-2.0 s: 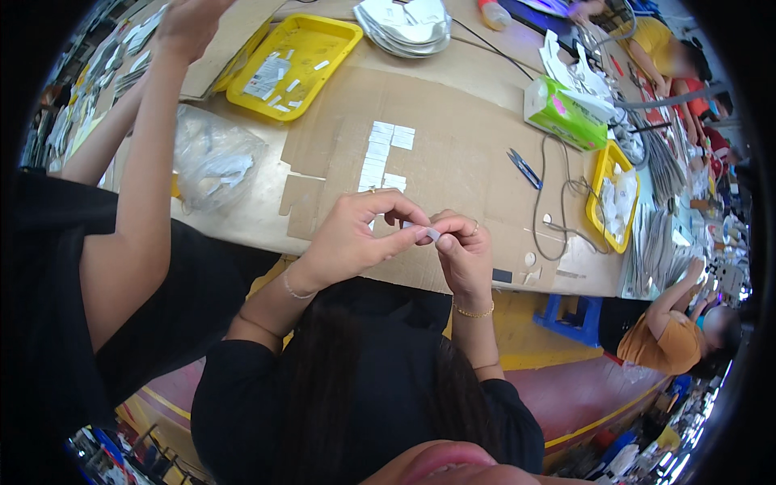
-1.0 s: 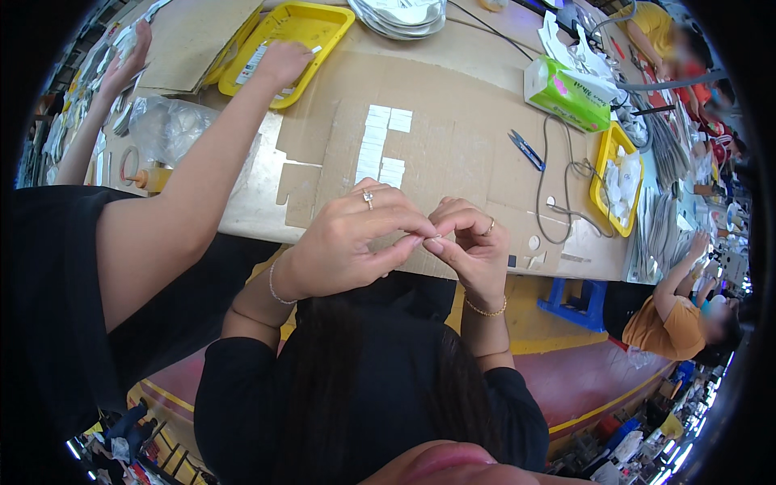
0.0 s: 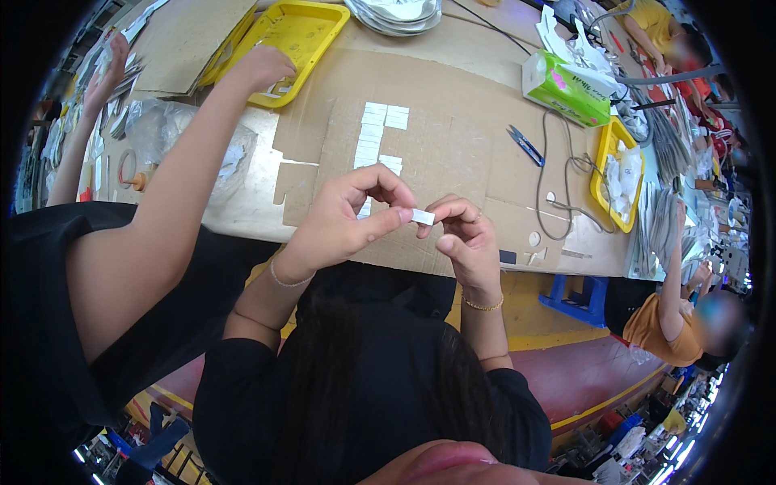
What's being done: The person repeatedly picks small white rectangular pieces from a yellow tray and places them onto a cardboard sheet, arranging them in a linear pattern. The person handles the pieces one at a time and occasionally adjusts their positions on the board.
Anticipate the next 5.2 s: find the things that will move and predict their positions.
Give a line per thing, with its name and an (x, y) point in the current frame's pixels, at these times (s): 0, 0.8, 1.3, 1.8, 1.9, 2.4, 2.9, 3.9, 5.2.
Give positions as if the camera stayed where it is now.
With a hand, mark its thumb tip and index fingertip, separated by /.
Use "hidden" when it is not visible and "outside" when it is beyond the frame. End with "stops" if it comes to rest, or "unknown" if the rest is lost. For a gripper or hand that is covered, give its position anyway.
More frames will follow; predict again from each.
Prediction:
small white rectangular piece: (422, 217) (294, 93) hidden hidden hidden hidden hidden hidden hidden
small white rectangular piece: hidden hidden hidden hidden hidden hidden hidden (431, 203) (425, 234)
left hand: (410, 220)/(408, 206) (290, 100)/(287, 96) (274, 92)/(271, 88) (381, 161)/(376, 151) (384, 162)/(378, 152) (388, 166)/(384, 157) (390, 164)/(387, 160) (425, 204)/(426, 196) (416, 235)/(425, 222)
right hand: (428, 235)/(430, 223) (432, 209)/(428, 200) (420, 216)/(416, 213) (414, 217)/(411, 214) (414, 217)/(411, 214) (402, 220)/(403, 218) (394, 221)/(396, 217) (438, 212)/(437, 207) (418, 242)/(434, 231)

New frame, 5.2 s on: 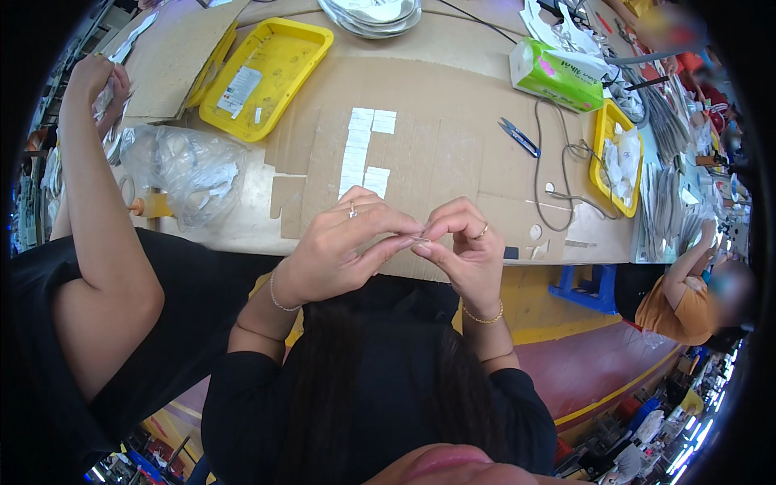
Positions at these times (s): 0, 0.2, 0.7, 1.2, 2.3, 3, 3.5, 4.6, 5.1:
small white rectangular piece: (418, 239) (417, 239) (404, 226) (409, 225) (257, 116) (257, 116) (257, 116) hidden hidden
small white rectangular piece: hidden hidden hidden hidden hidden (384, 174) (381, 176) (387, 162) (422, 202)
left hand: (408, 242)/(414, 229) (407, 243)/(415, 228) (397, 230)/(400, 202) (395, 228)/(396, 209) (353, 161)/(347, 150) (374, 175)/(368, 171) (388, 174)/(381, 172) (390, 162)/(387, 163) (410, 205)/(410, 195)
right hand: (411, 248)/(427, 236) (409, 247)/(424, 238) (403, 251)/(419, 229) (412, 230)/(420, 227) (410, 220)/(412, 218) (404, 230)/(407, 227) (399, 234)/(404, 226) (400, 231)/(404, 225) (433, 210)/(425, 209)

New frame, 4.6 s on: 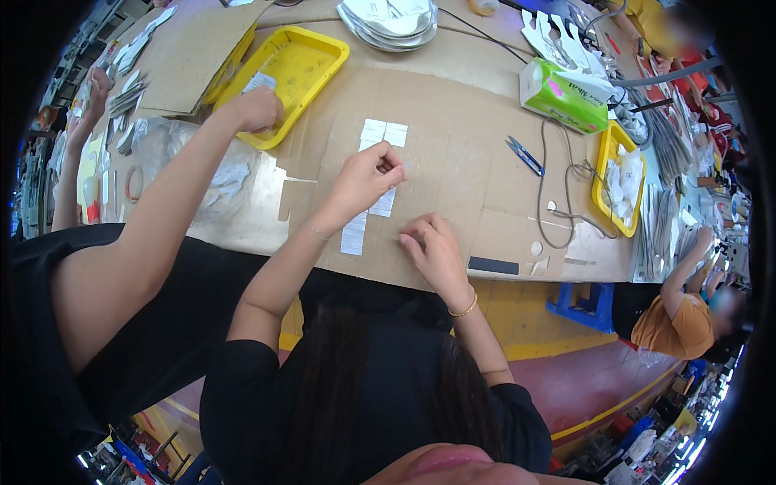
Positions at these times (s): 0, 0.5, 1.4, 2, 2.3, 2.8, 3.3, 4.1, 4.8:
small white rectangular piece: (396, 170) (429, 210) (432, 251) (446, 276) (447, 278) (415, 222) (347, 174) (269, 122) (269, 122)
left hand: (399, 169)/(396, 171) (418, 213)/(418, 203) (421, 257)/(426, 245) (421, 279)/(432, 270) (422, 282)/(432, 274) (391, 211)/(393, 190) (255, 97)/(253, 94) (399, 185)/(400, 176) (400, 179)/(402, 174)
right hand: (405, 238)/(410, 232) (439, 218)/(431, 217) (428, 257)/(435, 249) (434, 281)/(445, 271) (435, 283)/(449, 272) (444, 251)/(438, 230) (426, 238)/(423, 232) (418, 246)/(423, 220) (425, 240)/(427, 214)

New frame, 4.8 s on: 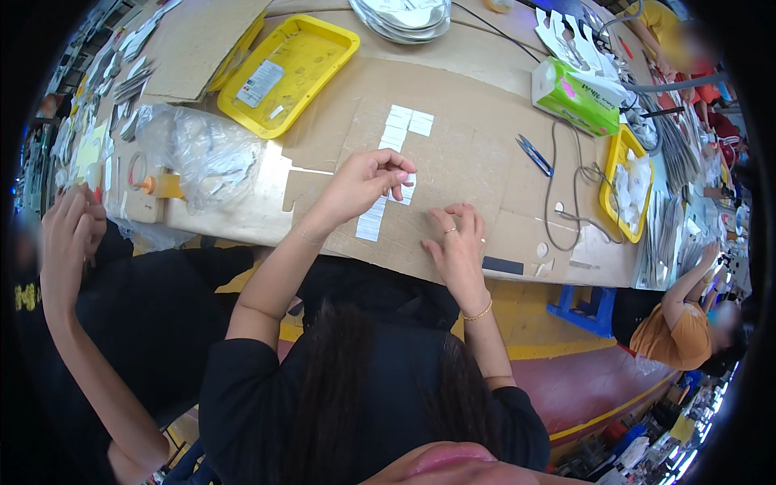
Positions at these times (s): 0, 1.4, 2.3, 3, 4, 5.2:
small white rectangular piece: (405, 178) (421, 251) (428, 280) (425, 259) hidden (291, 103)
left hand: (409, 176)/(411, 171) (410, 255)/(421, 205) (415, 283)/(432, 256) (412, 259)/(418, 216) (377, 194)/(385, 175) (400, 186)/(400, 171)
right hand: (431, 240)/(435, 213) (426, 261)/(436, 251) (420, 289)/(442, 280) (433, 285)/(442, 253) (438, 223)/(439, 225) (427, 231)/(429, 231)

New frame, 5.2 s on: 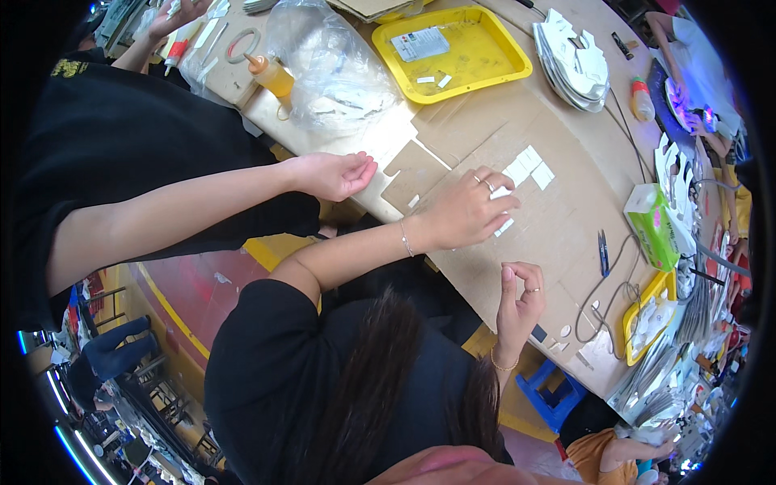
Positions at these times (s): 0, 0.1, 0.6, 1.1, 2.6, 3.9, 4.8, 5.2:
small white rectangular piece: hidden hidden (383, 154) hidden (494, 251) (492, 298) (482, 308) (474, 302)
left hand: (503, 217)/(513, 205) (501, 226)/(511, 215) (390, 158)/(384, 149) (384, 149)/(379, 149) (492, 253)/(501, 250) (494, 295)/(502, 292) (488, 304)/(500, 298) (481, 295)/(497, 289)
right hand: (506, 268)/(507, 269) (505, 268)/(506, 269) (489, 264)/(492, 265) (483, 268)/(486, 267) (507, 260)/(517, 260) (496, 310)/(513, 302) (486, 319)/(509, 314) (485, 314)/(507, 313)

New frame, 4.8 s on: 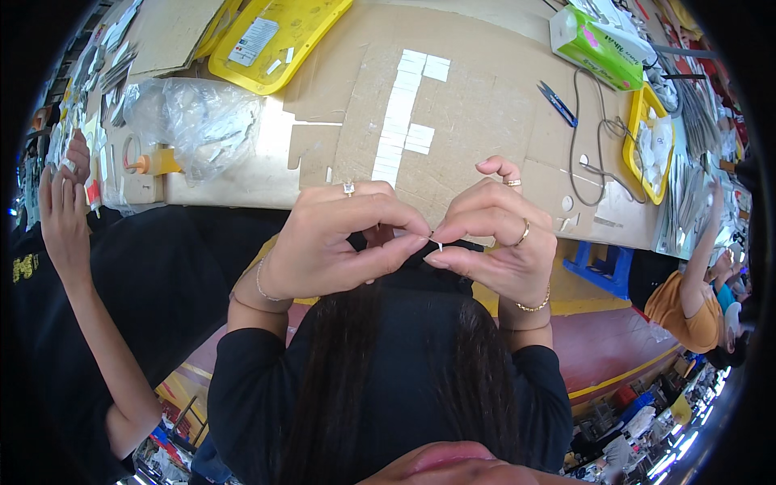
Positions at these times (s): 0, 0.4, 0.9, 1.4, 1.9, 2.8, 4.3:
small white rectangular piece: (433, 241) (423, 239) (422, 243) (426, 246) (429, 226) (437, 198) (278, 54)
left hand: (414, 241)/(420, 228) (401, 237)/(409, 221) (402, 241)/(409, 231) (403, 245)/(413, 235) (410, 219)/(408, 211) (423, 201)/(417, 204) (258, 71)/(253, 69)
right hand: (423, 258)/(442, 240) (421, 253)/(440, 239) (423, 251)/(444, 243) (423, 256)/(449, 246) (429, 259)/(443, 225) (445, 201)/(454, 198) (455, 187)/(457, 190)

